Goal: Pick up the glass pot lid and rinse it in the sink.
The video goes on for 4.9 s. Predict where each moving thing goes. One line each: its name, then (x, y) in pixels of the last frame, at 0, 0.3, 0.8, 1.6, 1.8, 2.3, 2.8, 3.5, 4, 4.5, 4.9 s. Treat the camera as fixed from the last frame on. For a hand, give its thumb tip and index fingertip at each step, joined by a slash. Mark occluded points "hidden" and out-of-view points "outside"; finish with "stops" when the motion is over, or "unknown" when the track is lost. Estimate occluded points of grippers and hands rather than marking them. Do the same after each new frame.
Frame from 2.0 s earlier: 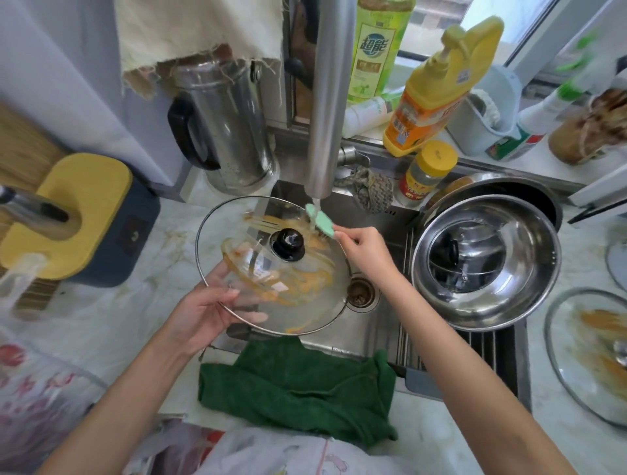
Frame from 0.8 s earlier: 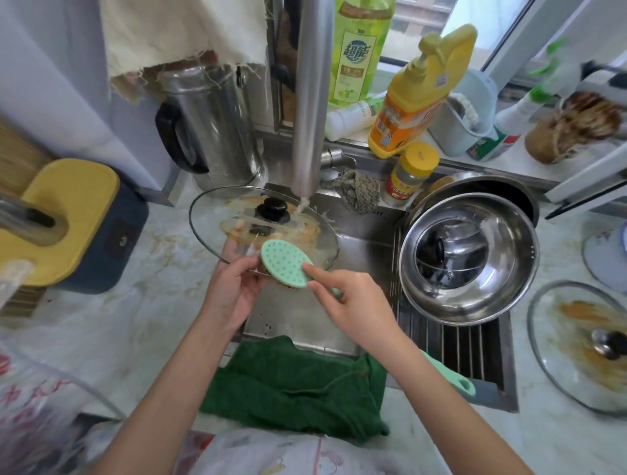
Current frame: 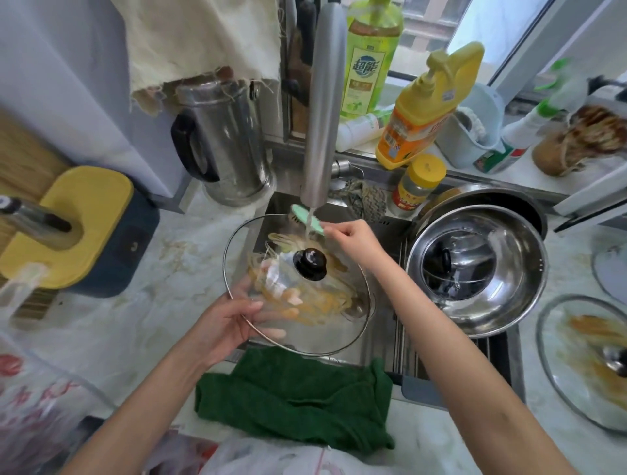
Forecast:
glass pot lid with black knob: (298, 283) (291, 281) (296, 288) (296, 267) (305, 263) (399, 246) (390, 272) (315, 264) (290, 249) (290, 261) (296, 267)
mint green long-handled dish brush: (309, 220) (326, 221) (298, 224) (383, 252) (400, 243) (461, 179) (448, 214) (287, 356) (354, 220) (328, 220) (303, 229)
left hand: (276, 310)/(279, 269) (268, 314)/(275, 273) (269, 320)/(279, 278) (255, 299)/(269, 252) (254, 290)/(273, 250) (288, 251)/(302, 240) (303, 216)/(303, 238) (264, 265)/(308, 239) (241, 286)/(275, 236) (243, 298)/(278, 242) (252, 286)/(290, 252)
right hand: (327, 228)/(321, 228) (334, 226)/(329, 227) (322, 236)/(315, 233) (372, 261)/(367, 271) (373, 265)/(377, 267) (444, 215)/(445, 221) (433, 247)/(429, 254) (328, 314)/(312, 298) (369, 230)/(370, 216) (339, 232)/(334, 223) (322, 244)/(313, 234)

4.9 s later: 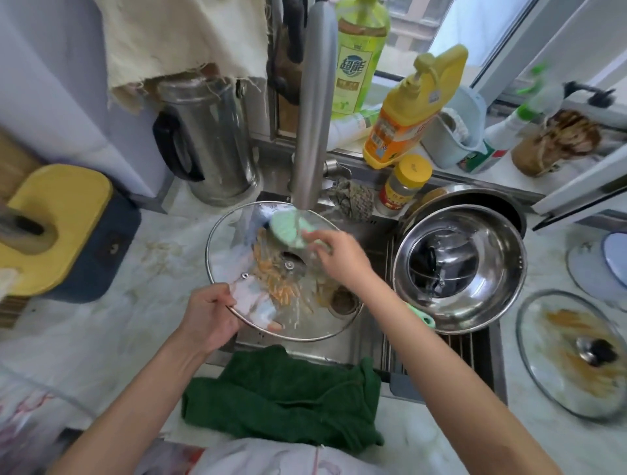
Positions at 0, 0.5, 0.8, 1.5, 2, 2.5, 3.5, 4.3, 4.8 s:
glass pot lid with black knob: (286, 270) (281, 269) (277, 263) (286, 256) (272, 246) (263, 245) (258, 272) (271, 292) (273, 294)
mint green long-handled dish brush: (292, 230) (296, 248) (284, 264) (279, 267) (317, 255) (266, 274) (314, 278) (318, 264) (295, 244)
left hand: (241, 291)/(280, 255) (233, 315)/(270, 252) (232, 312)/(266, 252) (254, 296)/(268, 246) (253, 293)/(255, 231) (241, 288)/(247, 234) (224, 317)/(243, 251) (223, 338)/(254, 272) (225, 340)/(256, 272)
right hand: (311, 245)/(302, 235) (320, 258)/(307, 249) (309, 276)/(295, 265) (303, 279)/(291, 269) (336, 268)/(329, 260) (291, 294)/(282, 285) (333, 288)/(326, 281) (338, 272)/(330, 265) (313, 254)/(304, 248)

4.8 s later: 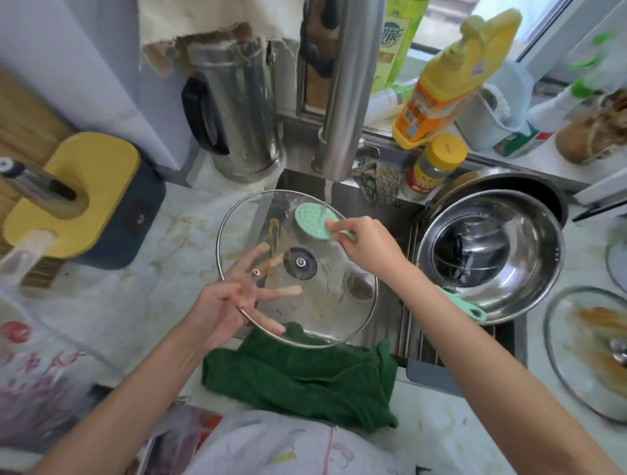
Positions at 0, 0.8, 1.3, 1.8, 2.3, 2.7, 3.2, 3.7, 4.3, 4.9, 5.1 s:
glass pot lid with black knob: (297, 268) (297, 261) (298, 251) (293, 252) (303, 253) (282, 232) (268, 227) (261, 225) (267, 228) (275, 226) (277, 225)
mint green long-handled dish brush: (318, 221) (294, 234) (313, 248) (307, 230) (319, 203) (280, 267) (331, 233) (294, 260) (318, 259) (299, 259) (334, 227)
left hand: (249, 309)/(279, 247) (257, 299)/(283, 269) (266, 291)/(291, 244) (260, 294)/(277, 235) (268, 290)/(284, 232) (265, 263)/(270, 243) (246, 275)/(246, 214) (234, 270)/(243, 211) (238, 273)/(250, 208) (244, 264)/(260, 215) (247, 260)/(259, 209)
right hand: (336, 233)/(328, 226) (314, 252)/(307, 245) (334, 259)/(324, 254) (325, 247)/(319, 240) (331, 222)/(328, 217) (303, 282)/(294, 273) (346, 247)/(340, 239) (318, 276)/(308, 269) (341, 269)/(330, 260) (325, 275)/(314, 265) (351, 239)/(344, 231)

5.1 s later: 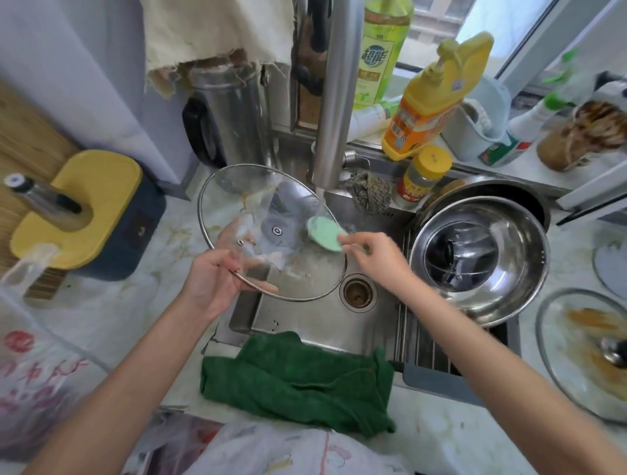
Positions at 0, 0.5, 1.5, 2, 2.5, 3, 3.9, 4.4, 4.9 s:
glass pot lid with black knob: (272, 232) (254, 225) (264, 219) (273, 220) (289, 225) (279, 210) (288, 199) (296, 202) (296, 209)
mint green long-handled dish brush: (327, 234) (309, 231) (322, 238) (321, 251) (299, 256) (332, 245) (315, 243) (315, 245) (330, 217)
left hand: (244, 264)/(255, 217) (227, 270)/(239, 212) (238, 257)/(246, 206) (246, 261)/(256, 207) (259, 257)/(273, 210) (246, 251)/(260, 197) (249, 236)/(269, 187) (254, 235)/(271, 187) (261, 245)/(282, 195)
right hand: (344, 246)/(337, 238) (326, 245)/(319, 238) (340, 251)/(332, 243) (343, 265)/(332, 253) (329, 267)/(317, 256) (355, 248)/(339, 236) (341, 245)/(325, 238) (341, 249)/(326, 237) (350, 227)/(340, 219)

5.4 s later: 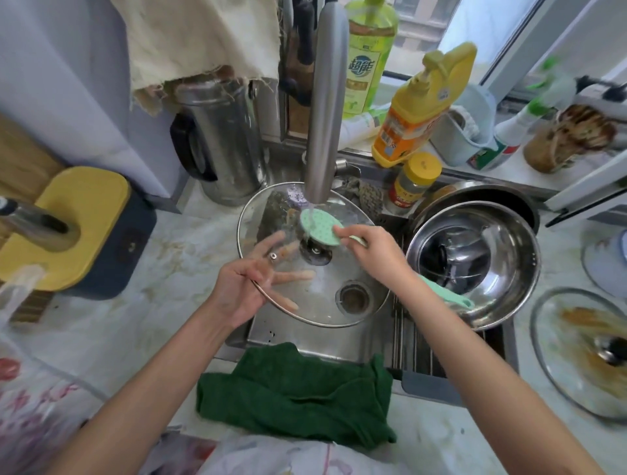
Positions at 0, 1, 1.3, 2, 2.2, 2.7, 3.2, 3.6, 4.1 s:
glass pot lid with black knob: (315, 254) (314, 272) (313, 272) (314, 280) stops
mint green long-handled dish brush: (322, 227) (330, 226) (334, 228) (326, 225) (329, 221) (325, 221) (335, 224) (316, 234) (326, 224)
left hand: (272, 282)/(295, 235) (267, 301)/(295, 251) (270, 302)/(294, 253) (262, 306)/(292, 258) (264, 305)/(292, 256) (263, 307)/(291, 259) (262, 306)/(289, 259) (265, 306)/(292, 258) (264, 307)/(294, 257)
right hand: (343, 238)/(334, 230) (349, 236)/(341, 231) (353, 237)/(343, 231) (346, 229)/(333, 225) (348, 226)/(335, 220) (343, 226)/(331, 224) (349, 231)/(336, 224) (339, 239)/(323, 228) (347, 241)/(329, 224)

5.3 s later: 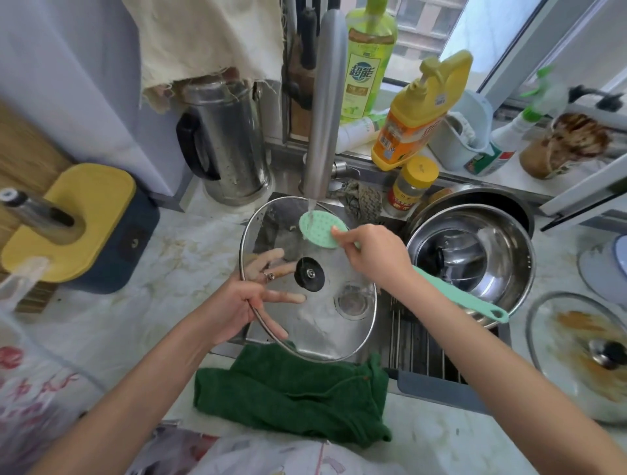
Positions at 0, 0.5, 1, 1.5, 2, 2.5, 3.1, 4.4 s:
glass pot lid with black knob: (309, 278) (300, 276) (296, 266) (283, 247) (277, 236) (278, 232) (298, 234) (344, 263)
mint green long-handled dish brush: (323, 229) (341, 235) (301, 232) (289, 275) (318, 257) (313, 256) (369, 261) (401, 270)
left hand: (261, 307)/(291, 254) (252, 309)/(283, 255) (253, 300)/(280, 246) (248, 282)/(265, 232) (249, 277)/(257, 223) (252, 268)/(256, 218) (256, 277)/(278, 231) (343, 249)/(346, 219)
right hand: (334, 234)/(330, 237) (354, 249)/(347, 240) (315, 250)/(308, 243) (311, 294)/(299, 278) (341, 269)/(328, 260) (327, 272)/(319, 264) (358, 247)/(339, 260) (376, 287)/(367, 284)

